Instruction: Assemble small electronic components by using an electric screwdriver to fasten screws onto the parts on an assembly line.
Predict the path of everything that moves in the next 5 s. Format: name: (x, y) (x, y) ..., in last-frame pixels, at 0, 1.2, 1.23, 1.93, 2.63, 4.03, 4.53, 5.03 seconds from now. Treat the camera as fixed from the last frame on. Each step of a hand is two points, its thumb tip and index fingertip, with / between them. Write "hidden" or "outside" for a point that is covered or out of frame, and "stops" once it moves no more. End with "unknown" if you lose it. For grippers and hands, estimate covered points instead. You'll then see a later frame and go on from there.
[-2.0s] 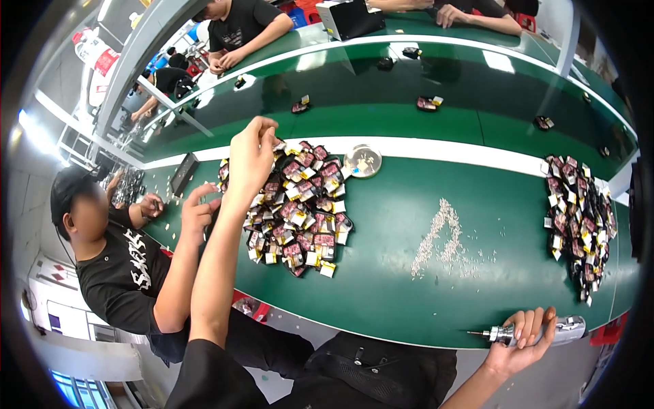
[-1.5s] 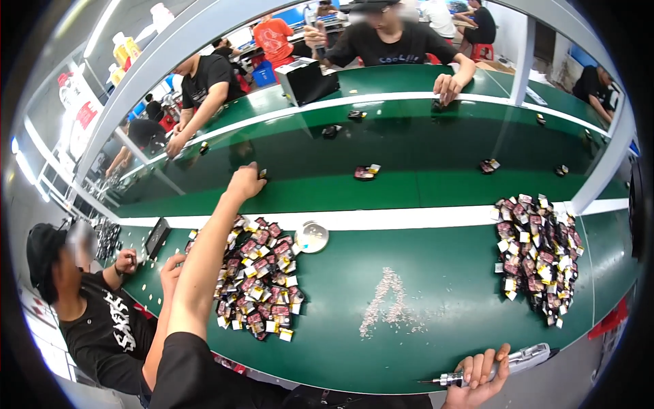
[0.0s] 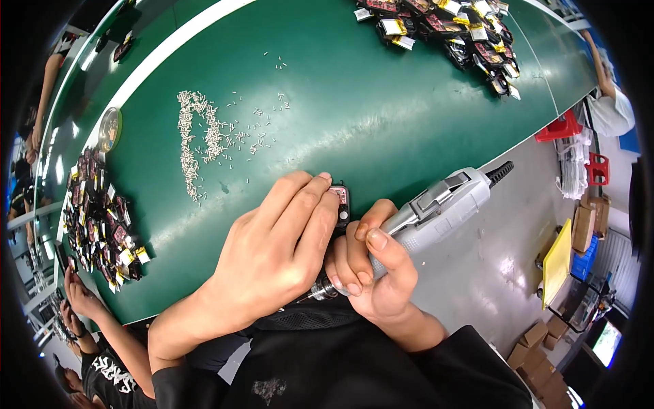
silver electric screwdriver: (409, 227) (438, 157) (438, 157) (424, 164) (440, 169) (443, 194) (415, 290) (399, 292)
tiny silver screw: hidden hidden hidden hidden hidden (215, 239) (275, 301) (272, 306)
left hand: (314, 220)/(325, 190) (317, 232)/(322, 207) (317, 233)/(322, 207) (324, 244)/(325, 209) (157, 185)/(147, 165) (207, 236)/(205, 234) (263, 298)/(263, 292) (255, 304)/(274, 301)
right hand: (373, 233)/(369, 233) (526, 104)/(457, 108) (525, 103)/(456, 109) (431, 167)/(419, 153) (444, 142)/(427, 144) (468, 153)/(445, 159) (532, 250)/(485, 271) (519, 260)/(463, 278)

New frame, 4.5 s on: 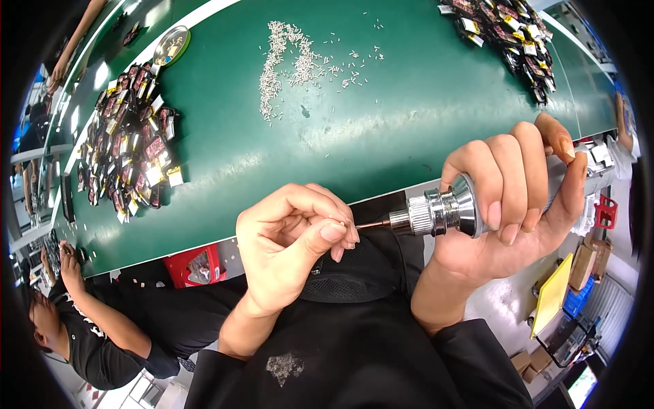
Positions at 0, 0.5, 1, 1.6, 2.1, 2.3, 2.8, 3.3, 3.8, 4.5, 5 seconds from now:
silver electric screwdriver: (516, 194) (507, 193) (505, 175) (502, 145) (503, 136) (506, 151) (451, 204) (419, 203) (487, 164) (433, 123) (426, 113)
black watch case with red circuit board: (132, 34) (132, 34) (132, 34) (117, 59) (151, 28) (317, 166) (332, 167) (349, 179) (355, 182) (358, 183) (354, 174)
tiny silver screw: (353, 227) (354, 229) (363, 209) (397, 176) (397, 178) (398, 193) (335, 276) (345, 238) (356, 195) (340, 160) hidden
left hand: (339, 222)/(340, 216) (338, 222)/(352, 226) (345, 199)/(351, 201) (111, 68)/(100, 71) (144, 43)/(153, 22) (277, 170)/(303, 125) (322, 189)/(331, 151) (322, 197)/(333, 168) (323, 216)/(331, 177) (328, 200)/(334, 176) (322, 215)/(331, 173)
right hand: (587, 158)/(570, 156) (583, 158)/(562, 156) (570, 150)/(547, 142) (516, 124)/(507, 126) (520, 117)/(510, 120) (524, 132)/(513, 136) (446, 200)/(436, 201) (383, 197)/(379, 198) (571, 141)/(516, 128) (485, 65)/(441, 88) (410, 121)/(400, 101)

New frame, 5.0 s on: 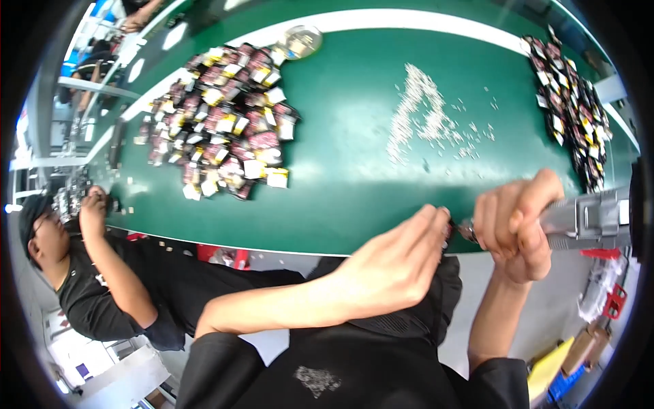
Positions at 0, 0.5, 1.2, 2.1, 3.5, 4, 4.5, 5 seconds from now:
silver electric screwdriver: (547, 225) (553, 235) (552, 239) (564, 266) (550, 230) (548, 237) (531, 257) (464, 269)
black watch case with red circuit board: (176, 19) (176, 19) (176, 19) (176, 19) (214, 1) (276, 50) (412, 211) (416, 233)
tiny silver screw: hidden hidden hidden (460, 264) (462, 234) (465, 248) (430, 276) (423, 267)
left hand: (411, 258)/(434, 227) (253, 149)/(253, 110) (428, 259)/(435, 243) (453, 267)/(453, 266) (232, 6)/(217, 18) (241, 17)/(230, 9) (357, 234)/(390, 198) (382, 245)/(400, 220)
right hand: (541, 231)/(530, 207) (573, 218)/(566, 210) (570, 225)/(563, 222) (581, 246)/(572, 248) (566, 209)/(561, 211) (559, 215)/(555, 214) (545, 243)/(537, 240) (429, 258)/(427, 254)

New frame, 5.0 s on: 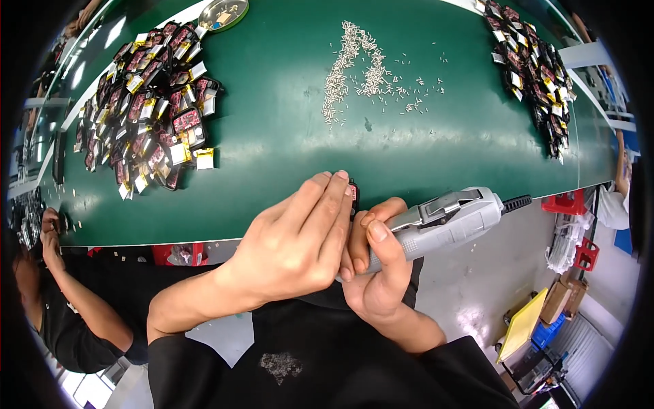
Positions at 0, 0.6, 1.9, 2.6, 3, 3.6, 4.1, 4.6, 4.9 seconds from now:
silver electric screwdriver: (419, 233) (486, 209) (445, 160) (514, 183) (513, 182) (508, 188) (517, 207) (521, 243) (520, 238)
tiny silver screw: (371, 235) (353, 221) hidden hidden hidden hidden hidden hidden hidden
tiny silver screw: hidden hidden hidden hidden hidden hidden (354, 212) (379, 243) (381, 239)
left hand: (323, 216)/(339, 186) (321, 238)/(336, 199) (320, 240)/(331, 195) (117, 121)/(110, 92) (316, 58)/(326, 39) (282, 98)/(282, 92) (338, 217)/(341, 207) (367, 242)/(383, 242) (374, 236)/(379, 238)
right hand: (377, 225)/(374, 220) (544, 196)/(509, 187) (416, 124)/(403, 131) (524, 169)/(508, 158) (518, 169)/(507, 164) (516, 171)/(507, 168) (552, 186)/(543, 183) (581, 225)/(568, 220) (579, 221)/(566, 215)

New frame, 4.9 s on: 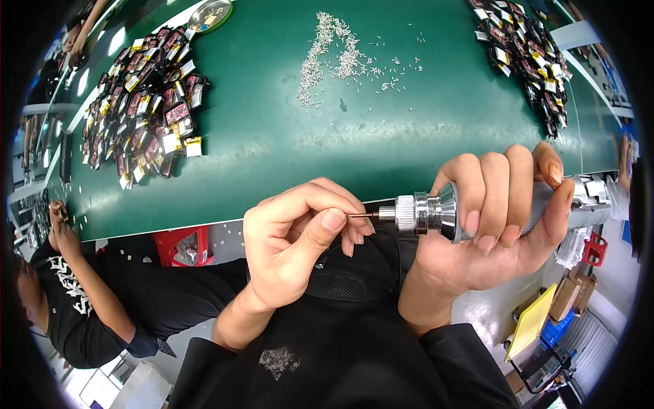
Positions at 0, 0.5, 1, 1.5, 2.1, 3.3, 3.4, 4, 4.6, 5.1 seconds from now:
silver electric screwdriver: (506, 209) (505, 203) (507, 175) (478, 166) (484, 166) (419, 215) (418, 214) (446, 162) (432, 151) (433, 157)
black watch case with red circuit board: hidden hidden hidden (168, 4) (234, 49) (348, 184) stops
tiny silver screw: (353, 215) (366, 216) (374, 194) (362, 197) (369, 203) hidden hidden (337, 174) stops
left hand: (341, 210)/(354, 216) (357, 208)/(358, 212) (234, 131)/(236, 113) (170, 4)/(156, 10) (227, 60)/(238, 14) (323, 208)/(339, 176) (322, 206)/(334, 177) (314, 215)/(329, 180) (315, 208)/(330, 177) (310, 219)/(331, 179)
right hand: (577, 185)/(557, 176) (570, 182)/(549, 173) (542, 151)/(533, 145) (488, 143)/(476, 147) (491, 144)/(480, 149) (381, 208)/(376, 203) (383, 208)/(379, 202) (531, 131)/(470, 128) (510, 106)/(453, 110) (516, 127)/(461, 118)

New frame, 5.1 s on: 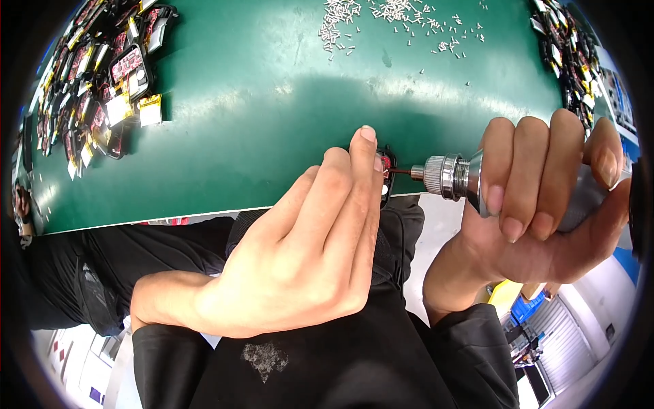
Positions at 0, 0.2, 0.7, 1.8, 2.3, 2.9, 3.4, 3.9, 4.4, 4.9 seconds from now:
silver electric screwdriver: (540, 188) (539, 193) (533, 189) (527, 175) (584, 195) (577, 176) (557, 169) (560, 174) (556, 177) (557, 246)
black watch case with red circuit board: (385, 176) (384, 175) (381, 175) (385, 175) (379, 172) (42, 102) hidden hidden hidden hidden
left hand: (320, 212)/(358, 161) (315, 214)/(357, 162) (320, 205)/(354, 162) (328, 199)/(361, 160) (330, 208)/(358, 163) unknown
right hand: (628, 204)/(606, 179) (627, 223)/(613, 190) (622, 211)/(604, 182) (622, 168)/(591, 161) (617, 159)/(565, 162) (595, 166)/(580, 161) (568, 152)/(557, 148) (569, 158)/(556, 156) (576, 156)/(569, 153) (623, 239)/(617, 227)

